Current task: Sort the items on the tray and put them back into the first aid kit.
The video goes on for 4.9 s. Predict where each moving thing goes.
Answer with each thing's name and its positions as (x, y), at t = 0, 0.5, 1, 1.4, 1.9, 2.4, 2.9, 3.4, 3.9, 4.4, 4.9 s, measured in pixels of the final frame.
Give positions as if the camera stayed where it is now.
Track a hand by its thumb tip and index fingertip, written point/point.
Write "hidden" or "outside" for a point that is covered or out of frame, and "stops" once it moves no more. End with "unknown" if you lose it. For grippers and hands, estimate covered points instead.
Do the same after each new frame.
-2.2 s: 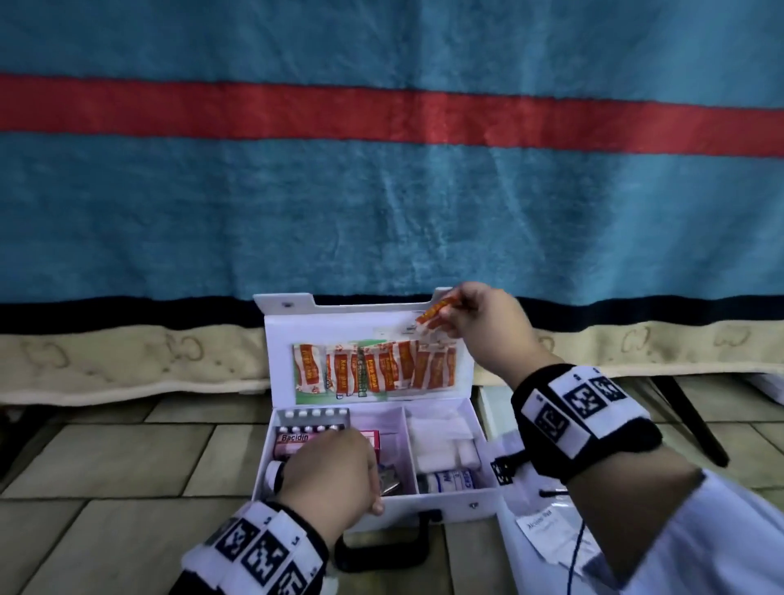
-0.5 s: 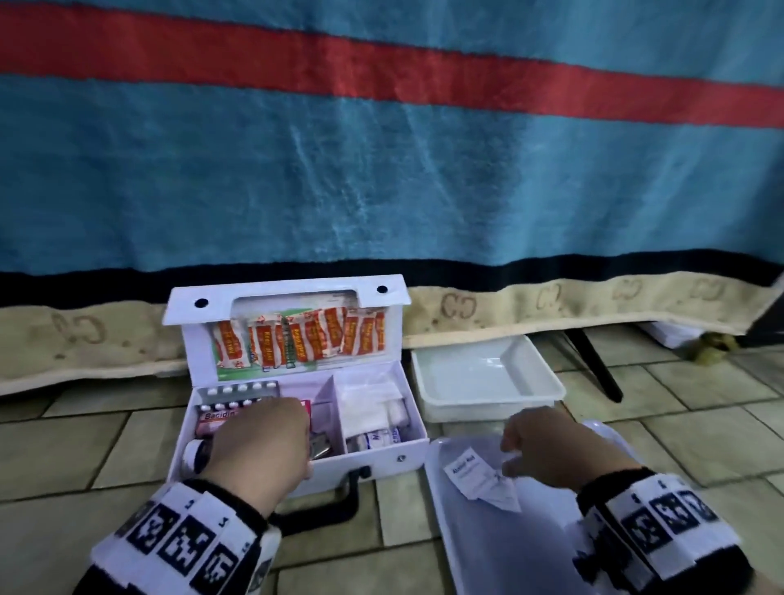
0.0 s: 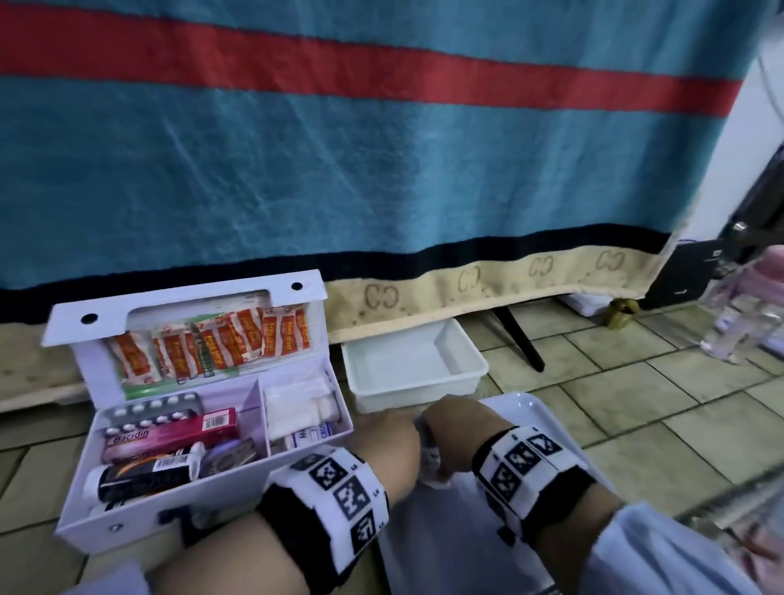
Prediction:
white first aid kit case: (211, 439) (211, 439) (211, 439) (211, 439) (212, 416) (205, 407) (198, 402) (208, 405) (221, 408) stops
white alcohol pad packet: (425, 454) (421, 451) (405, 431) (215, 374) (199, 403) (187, 395) (185, 373) (200, 364) (252, 287) (246, 321) (232, 289)
white alcohol pad packet: (434, 475) (430, 473) (423, 449) (349, 385) (225, 291) (223, 327) (235, 347) (225, 341) (212, 335) stops
left hand: (399, 442)/(397, 433) (389, 446)/(392, 418) (373, 435)/(388, 419) (216, 369)/(222, 345) (195, 390)/(207, 381) (199, 385)/(176, 394) (199, 364)/(164, 371) (212, 363)/(176, 368) (212, 370)/(228, 319) stops
right hand: (441, 473)/(444, 452) (434, 471)/(438, 443) (425, 437)/(433, 441) (357, 379)/(357, 383) (235, 297)/(230, 292) (240, 322)/(220, 323) (242, 326)/(229, 324) (207, 357)/(196, 342) (275, 284)/(260, 274) (266, 305)/(257, 312) (254, 280)/(250, 283)

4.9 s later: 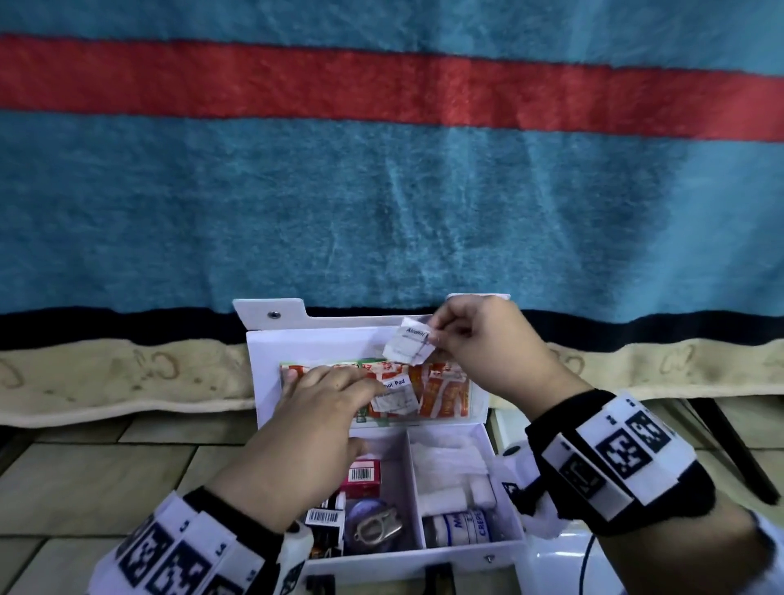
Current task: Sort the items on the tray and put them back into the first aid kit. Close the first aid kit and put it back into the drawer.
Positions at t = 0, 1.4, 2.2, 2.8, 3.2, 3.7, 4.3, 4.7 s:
white first aid kit case: (390, 485) (388, 483) (374, 513) (371, 509) (369, 509) (369, 506) (360, 499) (360, 499)
white alcohol pad packet: (410, 342) (433, 392) hidden hidden hidden hidden hidden hidden
white plastic container: (511, 432) (511, 432) (511, 432) (511, 432) (511, 432) (511, 432) (511, 432) (674, 455)
clear plastic container lid: hidden hidden hidden hidden hidden hidden (655, 526) (644, 510)
left hand: (376, 429)/(396, 368) (356, 382)/(350, 335) (245, 566)/(272, 579) outside/(305, 514) (285, 583)/(288, 523) (288, 576)/(302, 503) (614, 525)/(600, 497) (536, 535)/(585, 512)
right hand: (430, 332)/(430, 337) (489, 349)/(478, 321) (527, 586)/(518, 582) outside/(480, 520) (503, 531)/(477, 525) outside/(495, 567) (721, 509)/(691, 512) (697, 505)/(681, 509)

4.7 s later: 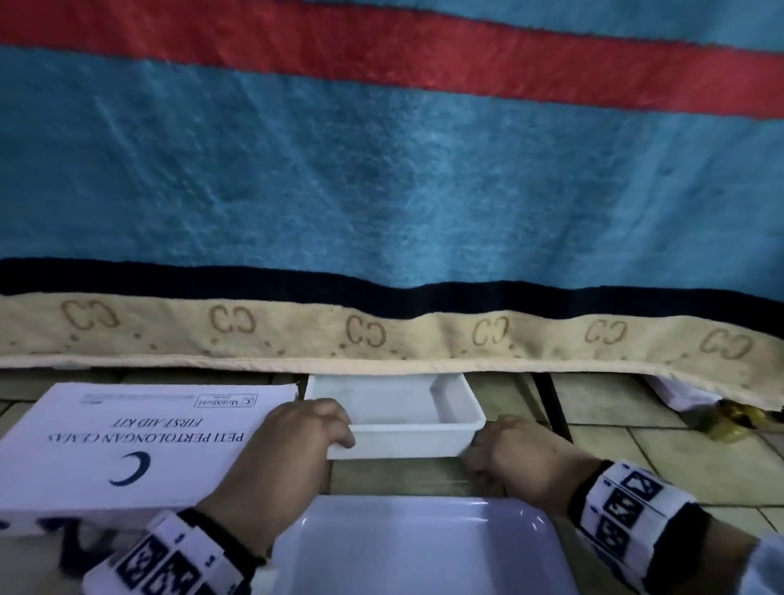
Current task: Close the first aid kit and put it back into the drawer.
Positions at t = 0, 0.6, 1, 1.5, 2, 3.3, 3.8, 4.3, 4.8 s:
white plastic container: (394, 415) (419, 416) (444, 463) (436, 441) (422, 432) stops
clear plastic container lid: (404, 472) (485, 462) (523, 447) (439, 429) (429, 421) stops
left hand: (304, 494)/(350, 473) (327, 409)/(358, 408) (371, 494)/(372, 481) (378, 450)/(375, 422) (351, 442)/(346, 405) (353, 439)/(345, 395) (339, 429)/(341, 388) outside outside
right hand: (489, 473)/(478, 476) (578, 460)/(594, 468) (591, 369)/(578, 385) (487, 394)/(491, 388) (466, 396)/(469, 386) (484, 408)/(479, 388) (507, 387)/(514, 392) outside outside

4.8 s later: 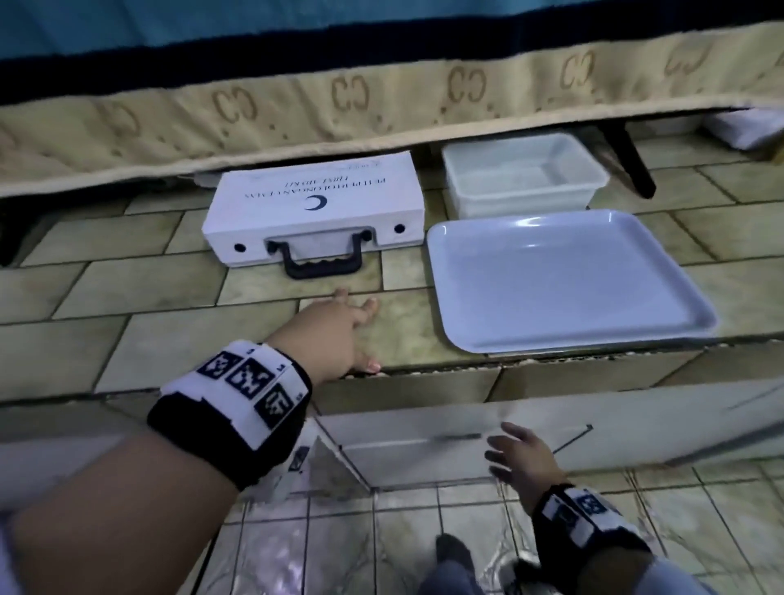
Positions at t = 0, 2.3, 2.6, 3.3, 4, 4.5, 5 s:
white first aid kit case: (316, 206) hidden (474, 518) (454, 453) (480, 441) stops
white plastic container: (522, 178) (522, 178) (522, 178) (522, 178) (522, 178) (752, 221) (701, 470)
clear plastic container lid: (522, 167) (522, 167) (522, 167) (522, 167) (522, 167) (758, 196) (704, 461)

